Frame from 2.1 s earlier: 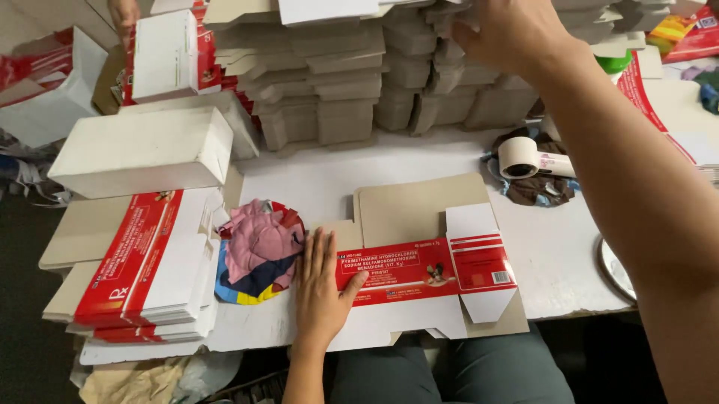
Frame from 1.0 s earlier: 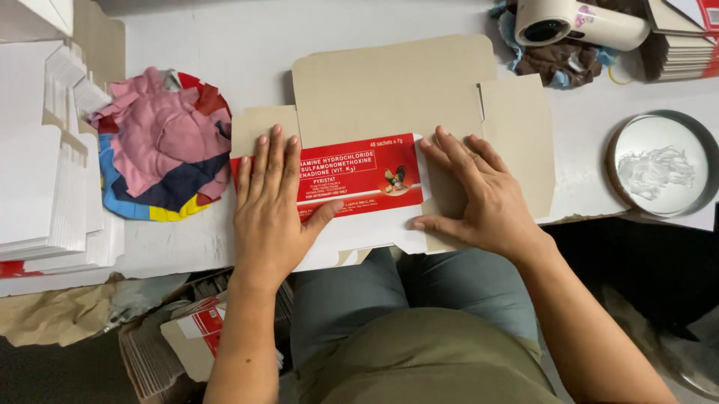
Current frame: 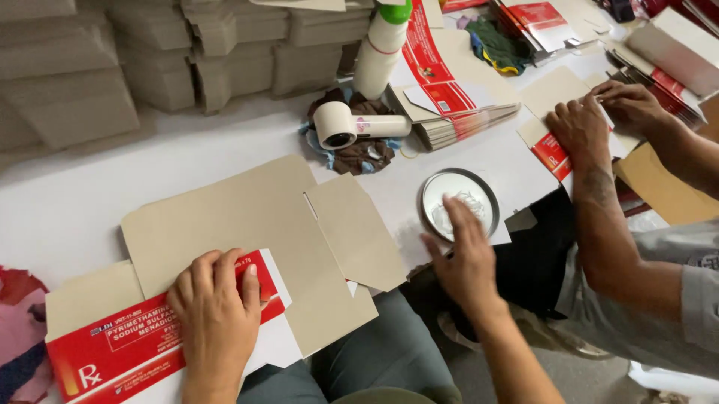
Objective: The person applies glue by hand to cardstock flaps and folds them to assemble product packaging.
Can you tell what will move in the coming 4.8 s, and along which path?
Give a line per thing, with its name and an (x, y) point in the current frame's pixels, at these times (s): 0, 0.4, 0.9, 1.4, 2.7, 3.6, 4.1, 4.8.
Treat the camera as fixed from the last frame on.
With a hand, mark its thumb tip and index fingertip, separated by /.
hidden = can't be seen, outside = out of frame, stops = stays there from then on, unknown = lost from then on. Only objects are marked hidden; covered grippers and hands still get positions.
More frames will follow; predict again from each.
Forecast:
red and white flat carton: (225, 281) (227, 279) (258, 267) (264, 268) (264, 266) (241, 281) (238, 275) (236, 271)
left hand: (254, 271)/(238, 254) (256, 268)/(239, 250) (269, 261)/(250, 245) (270, 265)/(253, 246) (263, 265)/(251, 249) (260, 272)/(249, 253) (265, 267)/(253, 247) (269, 270)/(257, 250)
right hand: (422, 237)/(446, 199) (442, 243)/(451, 216) (373, 270)/(363, 239) (303, 270)/(266, 248) (353, 304)/(321, 285) (297, 285)/(276, 246) (275, 341)/(277, 238) (275, 342)/(275, 233)

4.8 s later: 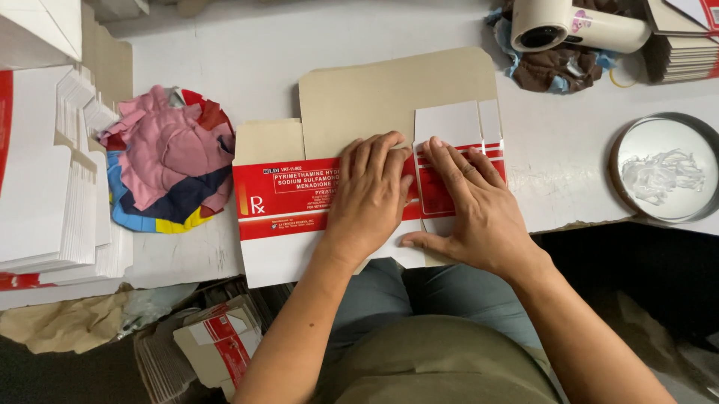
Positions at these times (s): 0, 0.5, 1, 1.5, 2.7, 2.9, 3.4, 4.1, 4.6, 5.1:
multicolored cloth pad: (167, 158) (171, 156) (354, 207) (359, 240) (188, 146) stops
red and white flat carton: (373, 168) (381, 178) (378, 176) (380, 172) (386, 187) (386, 187) hidden hidden hidden hidden
red and white flat carton: hidden hidden hidden hidden outside outside (403, 177) (411, 176) (396, 187) (374, 173)
left hand: (411, 178)/(406, 153) (207, 156)/(182, 129) (405, 207)/(402, 171) (407, 250)/(412, 218) (447, 239)/(434, 167) (444, 233)/(429, 167) (290, 168)/(271, 132) (351, 211)/(317, 155) (387, 192)/(383, 145) (411, 172)/(401, 152)
right hand: (402, 249)/(438, 139) (448, 200)/(448, 147) (441, 203)/(447, 149) (443, 202)/(449, 148) outside (521, 28)/outside (432, 221)/(454, 153) (427, 252)/(468, 154) (417, 253)/(458, 156) (627, 201)/(695, 165)

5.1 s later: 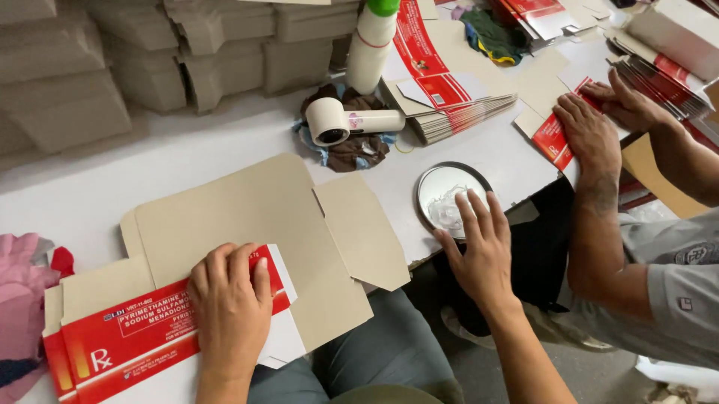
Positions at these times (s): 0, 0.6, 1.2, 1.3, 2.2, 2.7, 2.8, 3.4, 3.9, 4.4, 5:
multicolored cloth pad: (25, 309) (25, 309) (25, 309) (25, 309) (25, 309) (25, 309) (25, 309) (25, 309) (25, 309) (25, 309) (22, 291)
red and white flat carton: (230, 275) (238, 277) (267, 270) (265, 271) (265, 271) (269, 272) (269, 270) (238, 283) (241, 274) (237, 268) (251, 280)
left hand: (265, 263)/(253, 247) (263, 262)/(255, 245) (273, 263)/(259, 244) (273, 262)/(260, 245) (274, 264)/(261, 247) (271, 265)/(261, 247) (268, 269)/(261, 243) (264, 265)/(255, 241) (247, 308)/(198, 267) (245, 312)/(195, 268) (28, 271)/(29, 239)
right hand: (440, 231)/(461, 195) (438, 248)/(447, 233) (313, 270)/(287, 253) (304, 268)/(277, 251) (344, 315)/(303, 300) (380, 269)/(370, 233) (406, 248)/(411, 201) (308, 266)/(279, 235) (286, 336)/(290, 223) (285, 342)/(289, 221) (312, 266)/(298, 223)

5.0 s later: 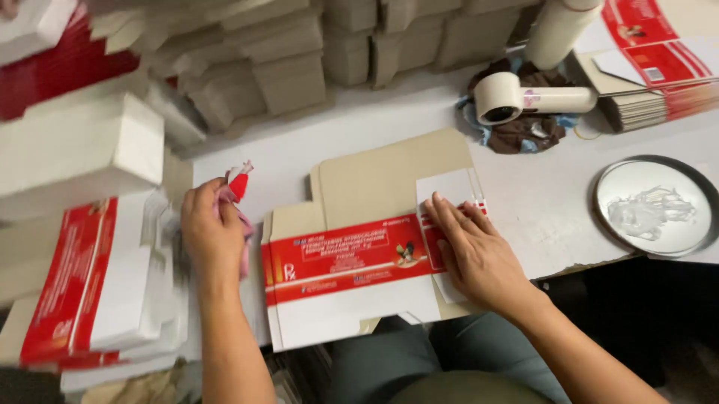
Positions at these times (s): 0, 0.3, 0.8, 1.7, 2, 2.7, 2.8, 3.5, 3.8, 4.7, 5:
multicolored cloth pad: (230, 213) (363, 250) (378, 301) (221, 234) stops
red and white flat carton: hidden hidden hidden hidden hidden (338, 250) (346, 244) (374, 235) (367, 246) (365, 229) (363, 228)
left hand: (234, 200)/(236, 177) (409, 246)/(404, 210) (430, 312)/(427, 286) (452, 274)/(425, 209) (451, 271)/(422, 210) (340, 262)/(336, 233) (289, 259)/(282, 228) (343, 263)/(304, 220) (382, 236)/(369, 200) (394, 219)/(379, 203) (396, 216)/(381, 201)
right hand: (442, 236)/(436, 191) (441, 237)/(437, 188) (440, 241)/(434, 194) (426, 94)/(399, 5) unknown

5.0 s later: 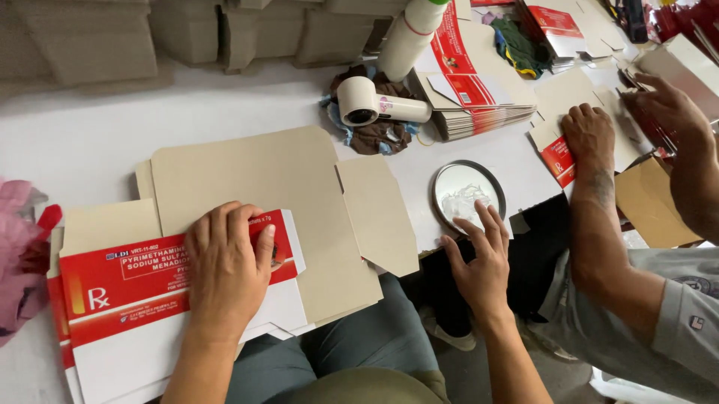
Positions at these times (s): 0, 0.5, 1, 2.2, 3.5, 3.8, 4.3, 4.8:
red and white flat carton: (239, 244) (216, 265) (194, 276) (210, 275) (172, 338) (172, 338) hidden hidden
red and white flat carton: hidden hidden hidden hidden hidden (250, 139) (265, 231) (274, 240)
left hand: (272, 228)/(254, 212) (286, 228)/(270, 206) (285, 236)/(271, 213) (286, 232)/(271, 213) (321, 264)/(298, 214) (315, 260)/(293, 215) (146, 239)/(131, 201) (208, 273)/(163, 228)
right hand: (445, 241)/(458, 221) (339, 258)/(323, 222) (318, 248)/(291, 220) (378, 275)/(360, 251) unknown

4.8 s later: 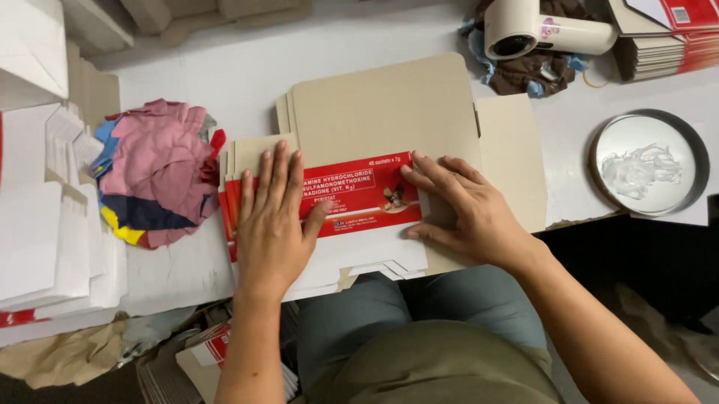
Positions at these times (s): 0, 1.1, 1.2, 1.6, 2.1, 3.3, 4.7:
red and white flat carton: (388, 174) (371, 177) (374, 179) (374, 176) (392, 175) (388, 177) (392, 173)
left hand: (324, 197)/(290, 148) (390, 163)/(378, 149) (388, 162)/(374, 148) (391, 162)/(377, 146) (401, 163)/(384, 145) (403, 169)/(384, 154) (394, 163)/(382, 154)
right hand: (408, 235)/(417, 152) (572, 193)/(628, 150) (588, 201)/(635, 162) (586, 202)/(618, 176) (486, 200)/(488, 168) (456, 240)/(427, 211) (441, 248)/(430, 208)

